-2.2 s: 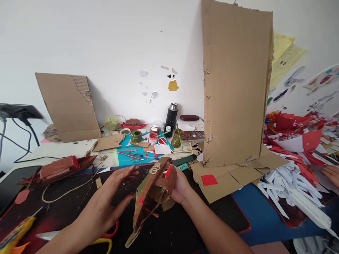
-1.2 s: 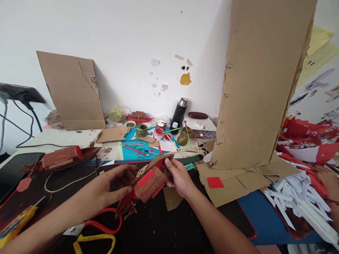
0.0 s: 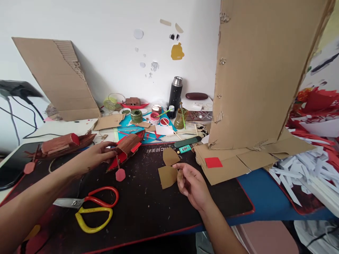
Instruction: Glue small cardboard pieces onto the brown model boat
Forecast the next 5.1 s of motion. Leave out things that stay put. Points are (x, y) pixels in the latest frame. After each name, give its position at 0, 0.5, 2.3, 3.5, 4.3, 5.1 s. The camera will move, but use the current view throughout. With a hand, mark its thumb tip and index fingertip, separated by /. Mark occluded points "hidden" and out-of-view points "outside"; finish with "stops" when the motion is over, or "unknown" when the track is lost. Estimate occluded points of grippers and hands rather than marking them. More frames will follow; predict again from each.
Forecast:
small tapered cardboard piece: (167, 176) (167, 176) (167, 176) (173, 173) (169, 175) (164, 190)
tiny thin cardboard strip: (175, 167) (176, 169) (178, 167) (185, 166) (180, 170) hidden
right hand: (183, 164)/(172, 168) (183, 167)/(173, 172) (179, 164)/(178, 181) (188, 165)/(183, 167) (180, 166)/(178, 172) (165, 170)/(181, 158)

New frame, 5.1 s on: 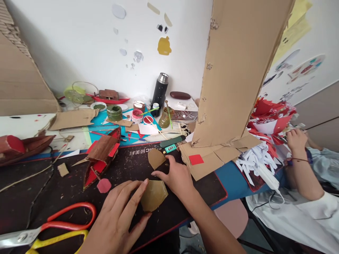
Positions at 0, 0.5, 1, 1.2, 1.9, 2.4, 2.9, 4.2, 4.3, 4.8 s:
small tapered cardboard piece: (154, 195) (152, 199) (147, 200) (145, 198) (149, 181) (154, 171) (151, 171) (148, 175) stops
small tapered cardboard piece: (156, 158) (156, 158) (143, 154) (142, 151) stops
tiny thin cardboard strip: hidden hidden hidden hidden (165, 158) (166, 163) (166, 164) (167, 166) stops
left hand: (141, 205)/(148, 180) (137, 211)/(146, 185) (132, 212)/(140, 187) (131, 209)/(139, 186) (138, 190)/(147, 170) (145, 179)/(151, 161) (142, 171)/(147, 159) (146, 157)/(150, 158) (150, 159)/(153, 160) (143, 166)/(143, 162)
right hand: (150, 172)/(166, 158) (151, 172)/(160, 161) (142, 164)/(152, 153) (141, 161)/(151, 150) (166, 158)/(161, 159) (168, 161)/(162, 165) (168, 164)/(162, 166) (169, 165)/(163, 168) stops

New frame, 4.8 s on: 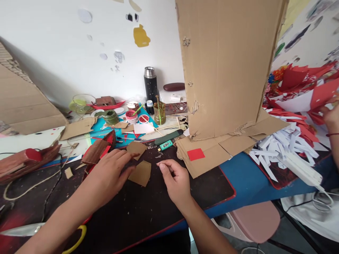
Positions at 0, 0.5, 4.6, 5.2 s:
tiny thin cardboard strip: (158, 164) (158, 164) hidden (152, 167)
left hand: (134, 165)/(136, 161) (131, 180)/(147, 157) (82, 167)/(85, 145) (87, 158)/(111, 140)

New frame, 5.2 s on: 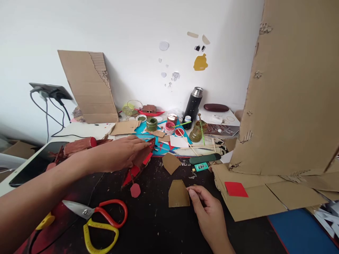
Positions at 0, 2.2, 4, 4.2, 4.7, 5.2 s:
brown and red cardboard model boat: (140, 159) (122, 122) stops
left hand: (130, 158)/(151, 146) (118, 113)/(127, 111) (108, 111)/(121, 107) (123, 119)/(130, 114) (160, 174)/(172, 153) (165, 171)/(177, 154)

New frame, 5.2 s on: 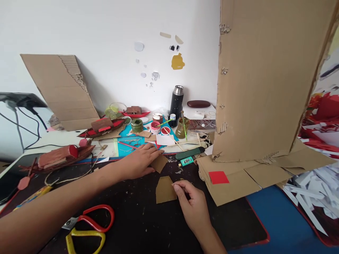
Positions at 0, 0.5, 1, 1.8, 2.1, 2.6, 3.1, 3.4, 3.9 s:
small tapered cardboard piece: (165, 190) (165, 190) (165, 190) (167, 189) (166, 188) (157, 171) stops
small tapered cardboard piece: (159, 163) (126, 146) (127, 152) stops
left hand: (153, 170)/(164, 152) (126, 152)/(129, 136) (127, 158)/(129, 141) (162, 202)/(170, 171) (158, 195)/(170, 172) (150, 175)/(161, 155) (152, 175)/(159, 156) (153, 179)/(162, 161) outside/(162, 246)

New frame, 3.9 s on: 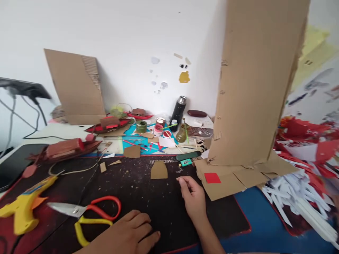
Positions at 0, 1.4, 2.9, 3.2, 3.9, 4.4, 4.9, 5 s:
large tall cardboard sheet: (257, 79) (257, 79) (258, 81) (265, 75) (286, 29) (251, 46) (252, 52) (251, 54)
tiny thin cardboard strip: (178, 179) (168, 184) hidden hidden hidden hidden hidden hidden
left hand: (138, 253)/(163, 236) (152, 172)/(160, 157) (223, 119)/(219, 119) (227, 114)/(223, 113) (236, 80)/(226, 73) (213, 88)/(207, 82) (214, 91)/(208, 84) (214, 92)/(208, 85)
right hand: (180, 176)/(175, 181) (168, 185)/(165, 187) (163, 184)/(162, 182) (165, 184)/(163, 182) (227, 195)/(212, 202) (221, 193)/(213, 205) (212, 178)/(220, 191) (218, 175)/(228, 193)

